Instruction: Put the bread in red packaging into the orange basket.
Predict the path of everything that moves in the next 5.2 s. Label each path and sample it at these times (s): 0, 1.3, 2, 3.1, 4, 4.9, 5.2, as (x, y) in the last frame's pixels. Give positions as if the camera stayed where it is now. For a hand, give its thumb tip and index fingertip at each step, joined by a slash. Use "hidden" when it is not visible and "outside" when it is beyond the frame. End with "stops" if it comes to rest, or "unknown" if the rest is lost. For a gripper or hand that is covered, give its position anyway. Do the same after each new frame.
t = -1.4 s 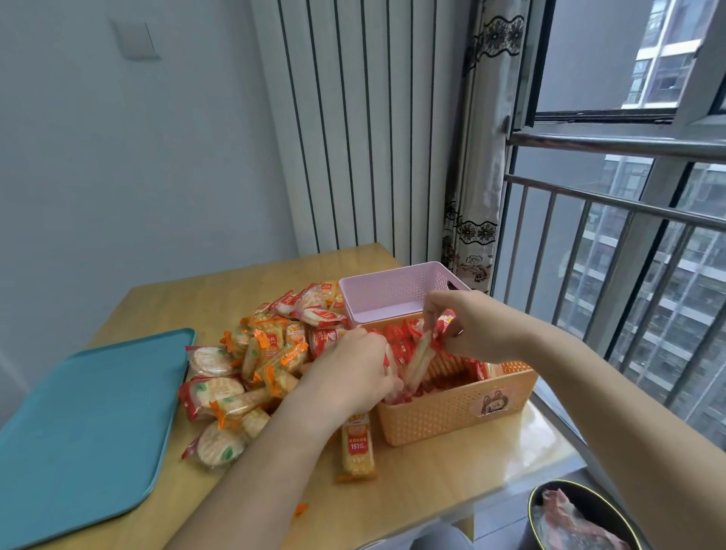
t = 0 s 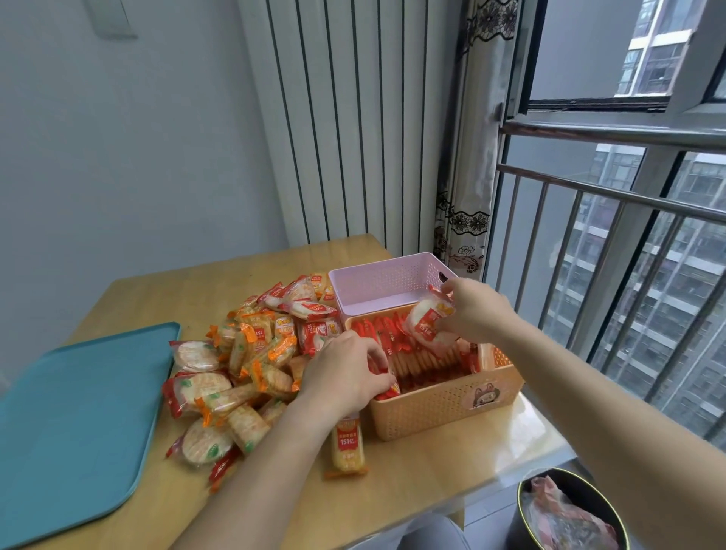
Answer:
red-wrapped round bread: (429, 323) (471, 347) (433, 341) (425, 346) hidden hidden hidden
red-wrapped round bread: (478, 357) (478, 357) (478, 357) hidden (475, 349) (443, 352) (425, 363)
left hand: (398, 368)/(387, 364) (434, 353)/(426, 337) (439, 361)/(422, 317) (392, 360)/(413, 356) (410, 352)/(421, 366) (403, 360)/(410, 344) (404, 358)/(427, 336)
right hand: (439, 323)/(442, 297) (464, 341)/(486, 328) (449, 308)/(448, 321) (424, 321)/(435, 318) (496, 335)/(462, 333) (445, 347)/(446, 327) (419, 373)/(435, 373)

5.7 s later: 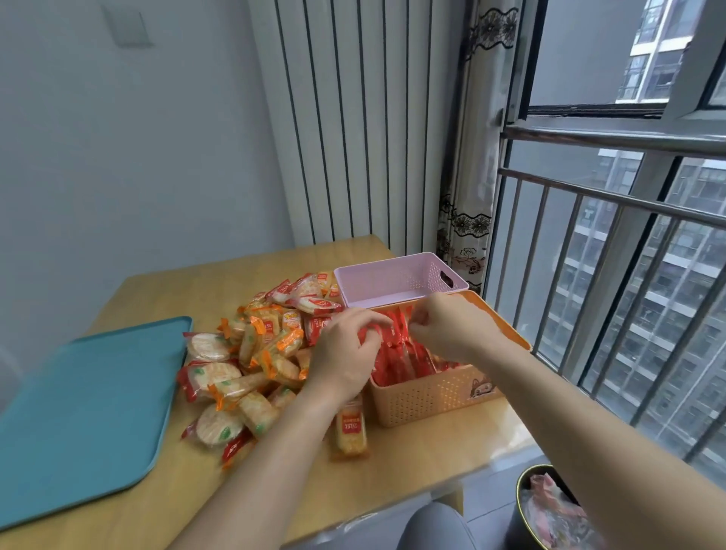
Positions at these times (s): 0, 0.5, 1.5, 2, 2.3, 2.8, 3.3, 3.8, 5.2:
red-wrapped round bread: (211, 379) (200, 386) (166, 364) (146, 369) (141, 369) (147, 406) (182, 437) (165, 436) (379, 332)
red-wrapped round bread: (319, 328) (313, 329) (171, 332) (151, 348) (146, 348) (164, 381) (196, 418) (182, 415) (381, 314)
red-wrapped round bread: (210, 346) (210, 346) (199, 349) (193, 350) (192, 348) (206, 342) (224, 386) (199, 381) (418, 299)
red-wrapped round bread: (217, 425) (217, 425) (217, 425) (217, 425) (217, 425) (217, 425) (217, 425) (213, 438) (407, 322)
left hand: (371, 326)/(391, 323) (213, 379)/(222, 365) (168, 346)/(171, 345) (146, 354)/(144, 357) (141, 353)/(142, 355) (149, 391)/(166, 390) (202, 414)/(193, 414) (179, 410)/(187, 406) (383, 312)/(355, 300)
right hand: (420, 325)/(426, 341) (314, 345)/(323, 347) (160, 338)/(170, 318) (208, 368)/(196, 333) (209, 350)/(198, 331) (213, 331)/(214, 329) (228, 412)/(236, 370) (214, 404)/(210, 376) (400, 291)/(423, 289)

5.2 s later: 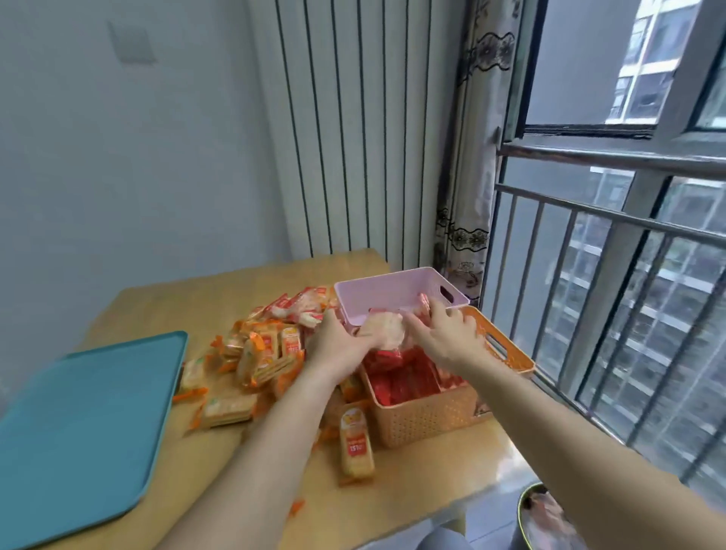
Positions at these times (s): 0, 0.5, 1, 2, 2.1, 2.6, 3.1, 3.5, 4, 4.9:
red-wrapped round bread: (383, 349) (393, 339) (403, 326) (378, 306) (384, 303) (447, 292) (467, 348) (445, 366) hidden hidden
red-wrapped round bread: (385, 330) (392, 324) (451, 298) (436, 364) (438, 366) hidden hidden hidden hidden hidden
red-wrapped round bread: (422, 315) (443, 326) (456, 326) (456, 326) (456, 326) (456, 326) (456, 326) (456, 326) (454, 319) (451, 308)
red-wrapped round bread: (411, 338) hidden hidden (406, 338) (406, 338) (406, 338) (406, 336) (402, 318) (467, 323) (468, 356)
left hand: (387, 328)/(358, 316) (414, 342)/(377, 300) (427, 312)/(406, 273) (389, 301)/(394, 298) (385, 291)/(391, 302) (436, 304)/(433, 286) (408, 362)/(406, 318) (410, 332)/(392, 306) (478, 350)/(456, 296) (435, 311)/(436, 308)
right hand: (404, 307)/(426, 305) (448, 292)/(450, 284) (455, 286)/(451, 290) (442, 363)/(449, 371) (444, 364)/(451, 376) (492, 277)/(479, 306) (465, 335)/(463, 332) (449, 362)/(452, 368) (459, 305)/(462, 315) (470, 362)/(478, 372)

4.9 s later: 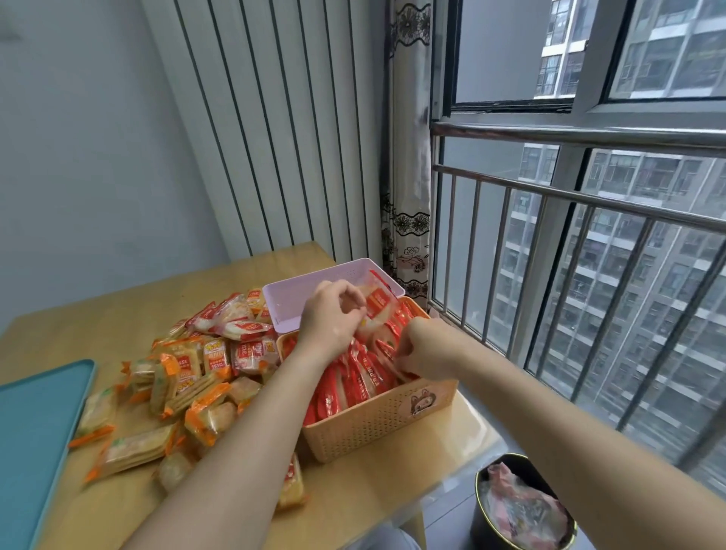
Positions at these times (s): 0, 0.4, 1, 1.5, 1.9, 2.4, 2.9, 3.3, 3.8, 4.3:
red-wrapped round bread: (375, 306) (388, 282) (429, 326) (421, 344) (412, 349) hidden hidden hidden hidden hidden
red-wrapped round bread: (245, 329) (245, 329) (245, 329) (245, 329) (245, 329) (245, 329) (232, 328) (221, 327) (242, 273) (240, 290)
red-wrapped round bread: (233, 311) (233, 311) (233, 311) (233, 311) (233, 311) (233, 311) (233, 311) (233, 311) (230, 315) (213, 315)
red-wrapped round bread: (206, 319) (206, 319) (206, 319) (206, 319) (206, 319) (206, 319) (206, 319) (202, 320) (243, 309) (232, 305)
left hand: (363, 309)/(362, 306) (401, 297)/(380, 273) (394, 357)/(411, 357) (386, 336)/(400, 317) (378, 323)/(360, 334) (373, 323)/(381, 316) (237, 340)/(258, 331) (159, 335)/(175, 326) (240, 316)/(225, 318) (219, 308)/(212, 309)
right hand: (402, 359)/(411, 369) (401, 256)/(401, 305) (429, 311)/(428, 324) (404, 327)/(420, 342) (412, 335)/(419, 355) (396, 329)/(389, 332) (293, 312)/(288, 315) (242, 338)/(237, 328) (244, 264)/(246, 271) (235, 268)/(231, 273)

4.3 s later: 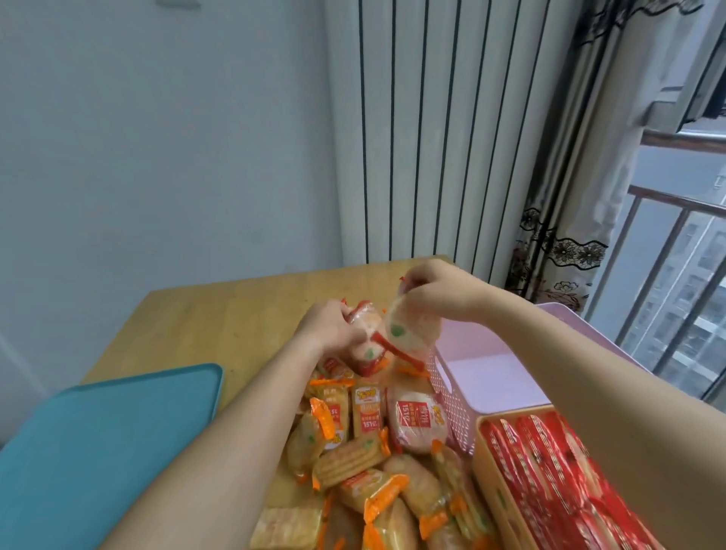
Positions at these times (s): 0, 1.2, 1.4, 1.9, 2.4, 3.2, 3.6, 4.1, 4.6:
red-wrapped round bread: (411, 328) (493, 361) (684, 404) (713, 477) outside outside outside outside outside
red-wrapped round bread: (366, 349) (377, 371) (547, 447) (648, 544) outside stops
red-wrapped round bread: (363, 324) (374, 308) (490, 348) (531, 422) (587, 364) outside (677, 485) hidden hidden
red-wrapped round bread: (416, 418) (483, 384) (647, 424) (674, 484) (691, 495) stops
left hand: (368, 337)/(358, 336) (364, 333)/(370, 321) (515, 384)/(503, 359) (615, 503)/(540, 392) outside/(671, 365) outside (694, 480)/(702, 420) (687, 417)/(672, 417) (671, 411)/(686, 380)
right hand: (408, 297)/(403, 302) (466, 368)/(461, 320) (645, 382)/(637, 370) (708, 398)/(686, 384) (721, 427)/(698, 415) outside outside outside/(719, 400) outside

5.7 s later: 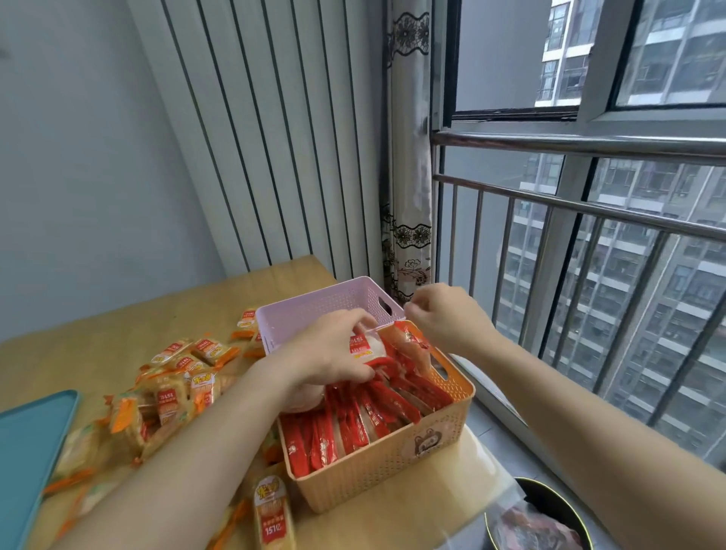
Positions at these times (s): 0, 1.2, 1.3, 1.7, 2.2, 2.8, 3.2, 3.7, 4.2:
red-wrapped round bread: (302, 397) (302, 397) (302, 397) (302, 397) (304, 397) (362, 340) (416, 313) (412, 324) (408, 337)
red-wrapped round bread: (364, 346) (451, 360) (450, 365) (449, 382) (434, 375) hidden hidden hidden hidden
left hand: (372, 374)/(377, 325) (432, 396)/(457, 384) (431, 396)/(447, 389) (416, 382)/(437, 390) (319, 411)/(323, 351) (379, 331)/(349, 283) (424, 326)/(409, 316) (383, 350)/(402, 343) (391, 339)/(395, 339)
right hand: (407, 302)/(416, 324) (440, 334)/(445, 339) (437, 343)/(443, 347) (437, 361)/(438, 360) (413, 334)/(439, 335) (377, 325)/(367, 316) (411, 295)/(414, 305) (411, 318)/(421, 322) (396, 323)/(410, 327)

